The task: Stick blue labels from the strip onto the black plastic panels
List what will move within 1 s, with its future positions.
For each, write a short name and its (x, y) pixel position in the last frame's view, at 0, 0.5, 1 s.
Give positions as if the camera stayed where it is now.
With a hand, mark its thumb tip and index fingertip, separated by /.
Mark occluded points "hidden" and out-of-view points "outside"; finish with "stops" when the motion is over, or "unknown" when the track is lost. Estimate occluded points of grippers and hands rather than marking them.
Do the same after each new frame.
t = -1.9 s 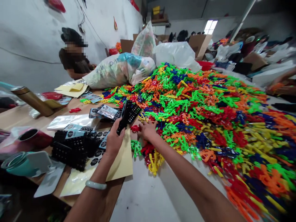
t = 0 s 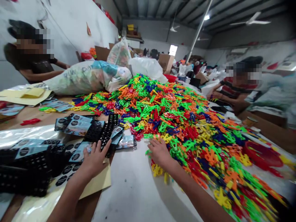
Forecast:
left hand: (107, 156)/(110, 140) (124, 139)/(118, 130) (123, 136)/(117, 130)
right hand: (150, 151)/(148, 148) (117, 118)/(116, 113) (92, 113)/(94, 111)

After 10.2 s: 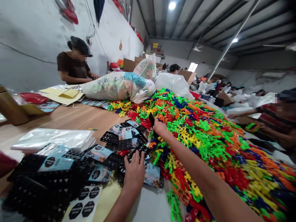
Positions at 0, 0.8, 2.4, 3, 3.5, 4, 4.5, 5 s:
black lattice plastic panel: (152, 120) (162, 138) hidden outside outside outside outside outside
left hand: (142, 163)/(144, 153) (135, 162)/(138, 151) unknown
right hand: (153, 127)/(156, 124) (165, 144)/(167, 139) outside outside outside outside/(200, 199) outside outside

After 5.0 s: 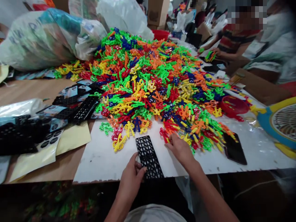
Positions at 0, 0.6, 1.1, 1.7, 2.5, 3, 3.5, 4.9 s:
black lattice plastic panel: (149, 158) (152, 159) (152, 162) (152, 168) (153, 160) stops
red plastic toy figure: (165, 134) (161, 129) (148, 132) (141, 139) (142, 138) (141, 138) (140, 140) hidden
red plastic toy figure: hidden hidden hidden hidden hidden (153, 133) (144, 137) hidden
left hand: (146, 166)/(139, 153) (142, 157)/(136, 146) (143, 157)/(142, 151) (140, 158)/(142, 152) (140, 143)/(140, 142) (140, 143)/(140, 141) (138, 143)/(139, 141) (151, 134)/(153, 135)
right hand: (167, 143)/(169, 141) (152, 138)/(155, 135) (141, 140)/(146, 137) (138, 142)/(141, 140) (180, 130)/(180, 130) (147, 139)/(148, 142) (144, 140)/(145, 138) (168, 140)/(168, 139)

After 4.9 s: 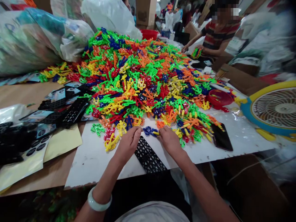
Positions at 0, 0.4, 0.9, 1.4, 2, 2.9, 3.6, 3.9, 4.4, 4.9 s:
blue plastic toy figure: (149, 131) (149, 126) (142, 127) (141, 128) (139, 129) hidden (139, 131) stops
orange plastic toy figure: hidden hidden hidden hidden (154, 136) (141, 142) hidden hidden hidden hidden
red plastic toy figure: hidden hidden hidden hidden hidden (182, 140) (182, 140) (183, 139) (154, 142) (141, 137)
left hand: (141, 130)/(144, 132) (141, 131)/(144, 126) (144, 128)/(146, 126) (144, 129)/(145, 127) (143, 129)/(145, 126) (141, 128)/(144, 127) (144, 132)/(144, 128) (142, 129)/(143, 129) (141, 129)/(143, 129) (148, 135)/(144, 127)
right hand: (160, 136)/(160, 135) (144, 135)/(145, 135) (145, 136)/(144, 134) (188, 126)/(189, 124) (168, 138)/(169, 138) (134, 148)/(137, 146) (137, 146)/(135, 144) (191, 137)/(183, 132) (146, 146)/(147, 143) (136, 141)/(134, 139)

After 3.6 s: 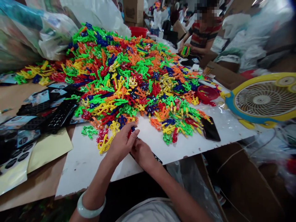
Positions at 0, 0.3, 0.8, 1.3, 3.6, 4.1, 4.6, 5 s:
red plastic toy figure: (175, 134) (176, 133) (148, 139) (134, 135) hidden hidden hidden hidden
blue plastic toy figure: hidden hidden hidden hidden (144, 130) (148, 132) (138, 130) (137, 130)
right hand: (132, 145)/(129, 143) (183, 131)/(176, 127) (141, 144)/(141, 140) (130, 140)/(129, 138) (134, 136)/(132, 133) (139, 136)/(140, 138) (138, 137)/(136, 134) (177, 127)/(172, 126)

